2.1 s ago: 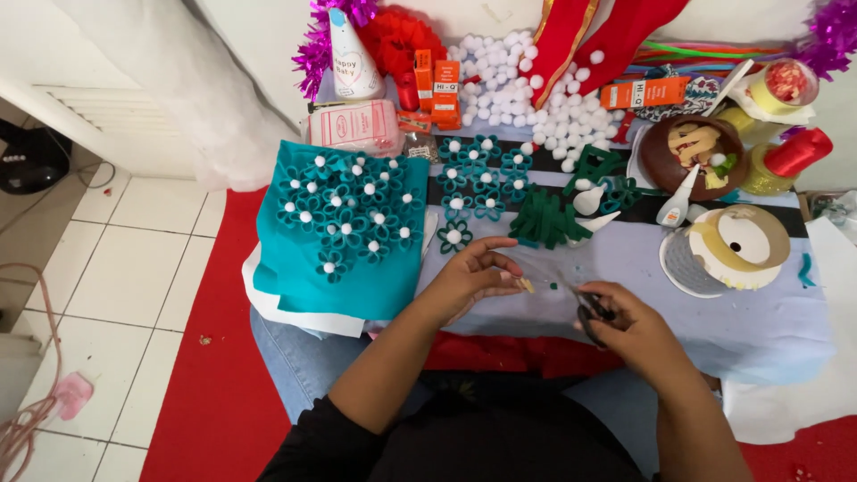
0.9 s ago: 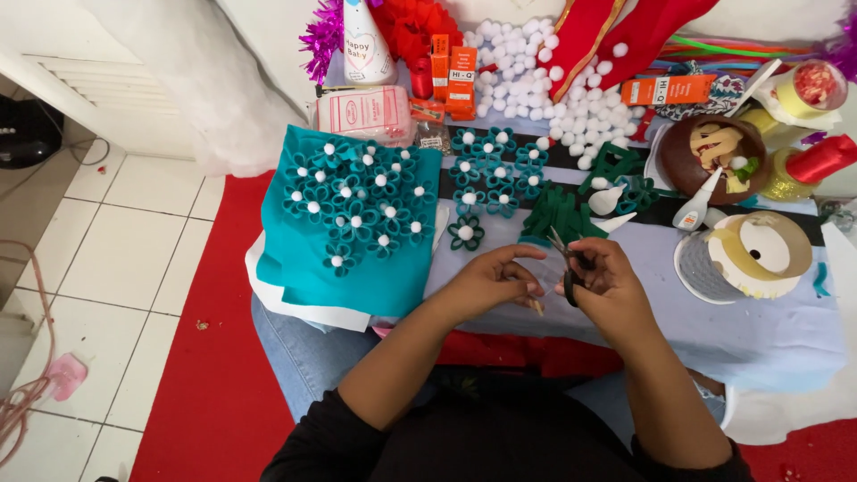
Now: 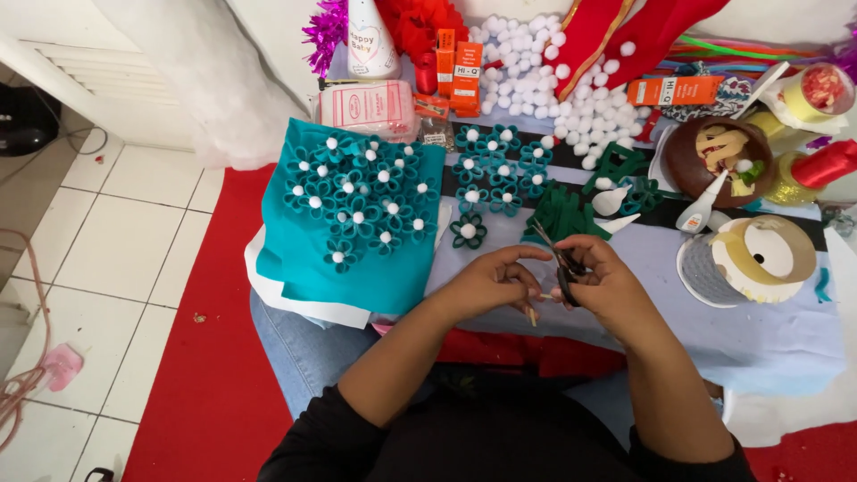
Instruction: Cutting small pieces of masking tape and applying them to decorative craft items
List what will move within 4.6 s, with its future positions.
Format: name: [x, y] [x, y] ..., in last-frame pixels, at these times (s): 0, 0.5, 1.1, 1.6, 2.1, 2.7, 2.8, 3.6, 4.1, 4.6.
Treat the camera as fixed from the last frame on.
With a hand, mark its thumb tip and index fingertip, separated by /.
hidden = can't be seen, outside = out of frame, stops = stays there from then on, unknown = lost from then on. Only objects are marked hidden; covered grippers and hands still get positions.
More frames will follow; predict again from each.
black-handled scissors: [560, 262] [555, 261] [587, 255] [588, 316] [578, 316] [576, 315] [576, 316] [580, 312] [574, 313] [572, 316]
left hand: [526, 292]/[545, 260] [531, 296]/[547, 259] [528, 286]/[546, 251] [524, 269]/[534, 235] stops
right hand: [555, 291]/[559, 245] [549, 291]/[552, 246] [574, 278]/[585, 245] [585, 329]/[583, 303] [578, 331]/[573, 305] [577, 330]/[573, 306] [577, 330]/[573, 306] [587, 330]/[578, 300] [583, 333]/[574, 303] [575, 336]/[571, 307]

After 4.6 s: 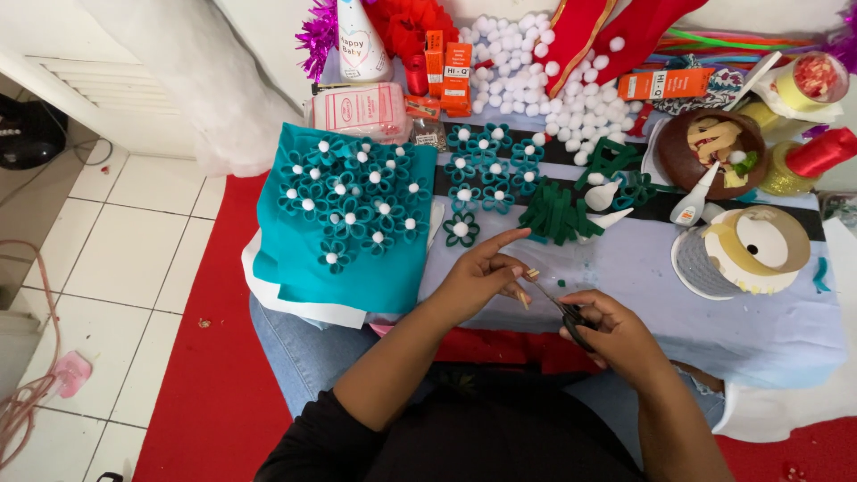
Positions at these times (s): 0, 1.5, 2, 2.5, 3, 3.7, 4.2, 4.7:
black-handled scissors: [565, 311] [553, 308] [558, 306] [589, 311] [602, 302] [531, 285] [554, 261] [558, 240]
small masking tape pieces: [524, 297] [523, 285] [520, 275] [527, 278] [533, 281] [500, 231] [515, 244] [522, 253]
left hand: [517, 270]/[527, 233] [523, 266]/[511, 212] [515, 261]/[504, 209] [512, 271]/[502, 209] [504, 273]/[508, 214] [488, 238]/[452, 200] [503, 245]/[475, 201] [512, 253]/[490, 204]
right hand: [568, 331]/[564, 302] [556, 324]/[547, 298] [565, 320]/[554, 294] [602, 332]/[587, 303] [597, 320]/[597, 283] [519, 299]/[535, 276] [532, 275]/[565, 251] [536, 256]/[573, 228]

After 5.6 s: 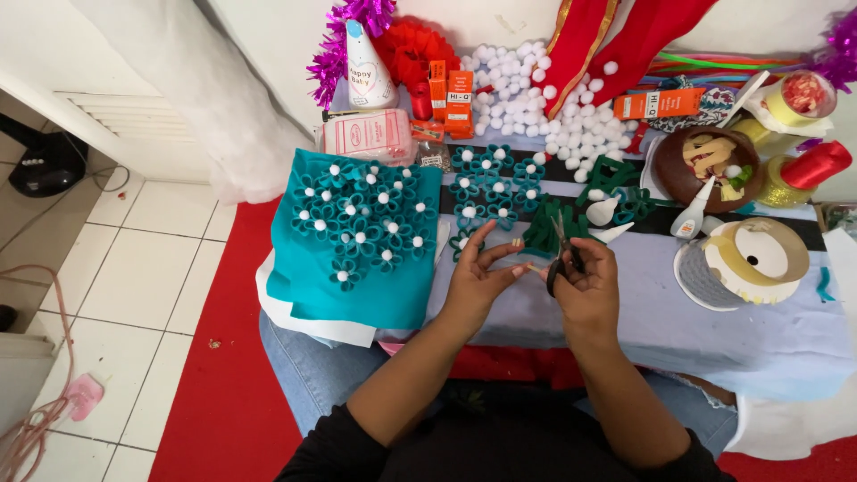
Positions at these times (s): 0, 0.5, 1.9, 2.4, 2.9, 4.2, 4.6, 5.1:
black-handled scissors: [561, 253] [555, 257] [528, 310] stops
small masking tape pieces: [532, 268] [527, 270] [518, 257] stops
left hand: [518, 272]/[491, 222] [521, 269]/[488, 222] [478, 251]/[473, 223] [484, 254]/[476, 224] stops
right hand: [541, 271]/[574, 243] [534, 275]/[567, 245] [525, 315]/[527, 295] [526, 315]/[528, 296] stops

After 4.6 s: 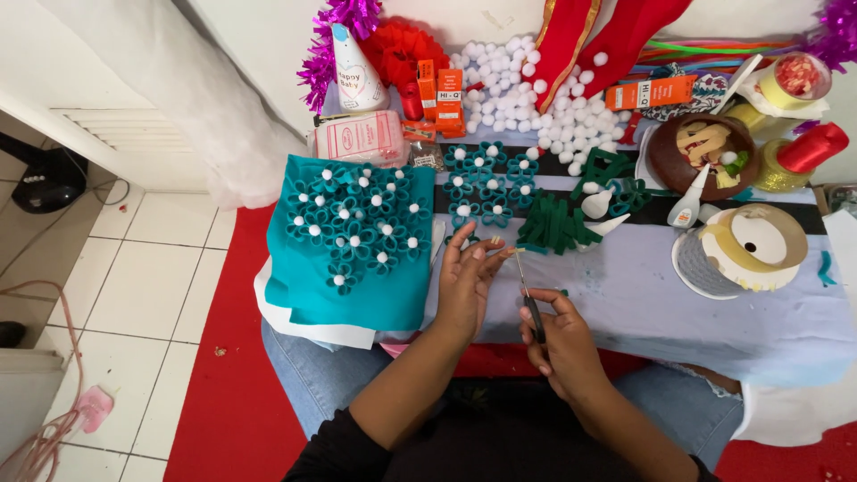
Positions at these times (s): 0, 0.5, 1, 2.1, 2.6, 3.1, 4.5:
left hand: [480, 254]/[472, 225] [481, 255]/[473, 225] [482, 253]/[480, 227] [501, 259]/[484, 223] [505, 264]/[485, 222] [503, 266]/[483, 222] [496, 261]/[471, 221]

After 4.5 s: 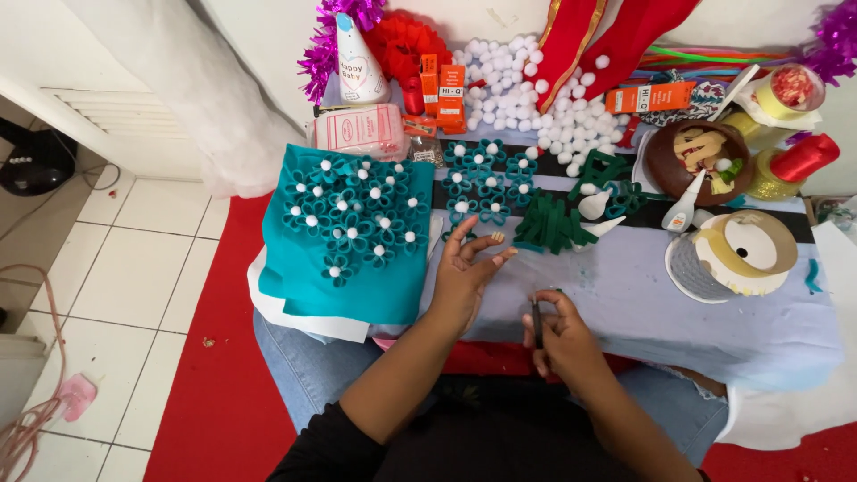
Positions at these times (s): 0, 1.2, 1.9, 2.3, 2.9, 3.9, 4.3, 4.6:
black-handled scissors: [536, 315] [553, 261] [553, 260] [548, 259] stops
small masking tape pieces: [505, 245] [511, 245] [520, 267] stops
left hand: [497, 259]/[473, 217] [515, 272]/[497, 226] [513, 274]/[508, 231] stops
right hand: [528, 317]/[534, 298] [534, 276]/[561, 253] [540, 282]/[557, 248] [536, 283]/[551, 249] stops

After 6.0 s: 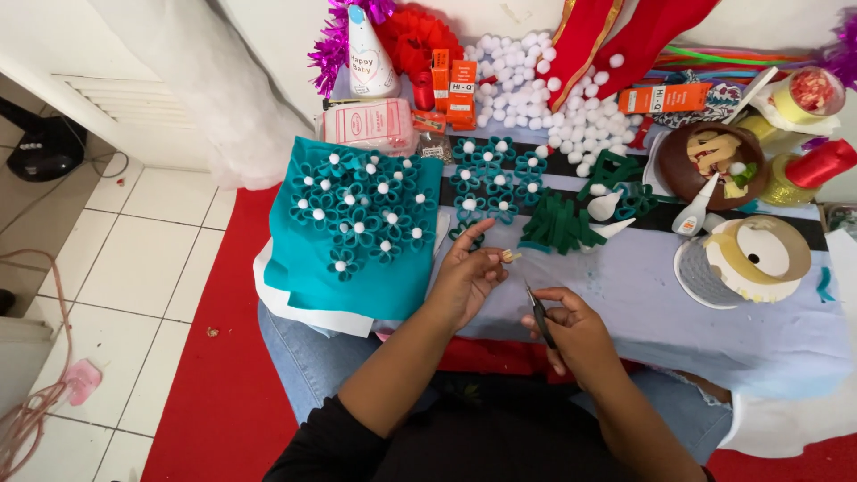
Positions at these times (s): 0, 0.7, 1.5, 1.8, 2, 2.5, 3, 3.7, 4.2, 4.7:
black-handled scissors: [538, 311] [537, 310] [537, 310] [538, 310] [538, 310] [545, 302] [541, 305] [561, 308] [553, 308] [551, 310]
small masking tape pieces: [509, 256] [509, 256] [509, 256] [510, 257] [510, 256] [518, 247] [527, 255] [520, 251] stops
left hand: [494, 258]/[489, 220] [495, 260]/[490, 220] [495, 260]/[490, 221] [496, 260]/[491, 221] [496, 261]/[491, 221] [501, 261]/[495, 221] [513, 267]/[506, 225] [507, 268]/[505, 229] [514, 267]/[505, 227] [519, 268]/[505, 227]
right hand: [527, 319]/[535, 299] [527, 319]/[534, 296] [527, 318]/[535, 298] [525, 319]/[533, 298] [525, 319]/[534, 297] [543, 318]/[546, 296] [545, 319]/[541, 298] [568, 333]/[560, 298] [560, 329]/[552, 305] [559, 329]/[551, 304]

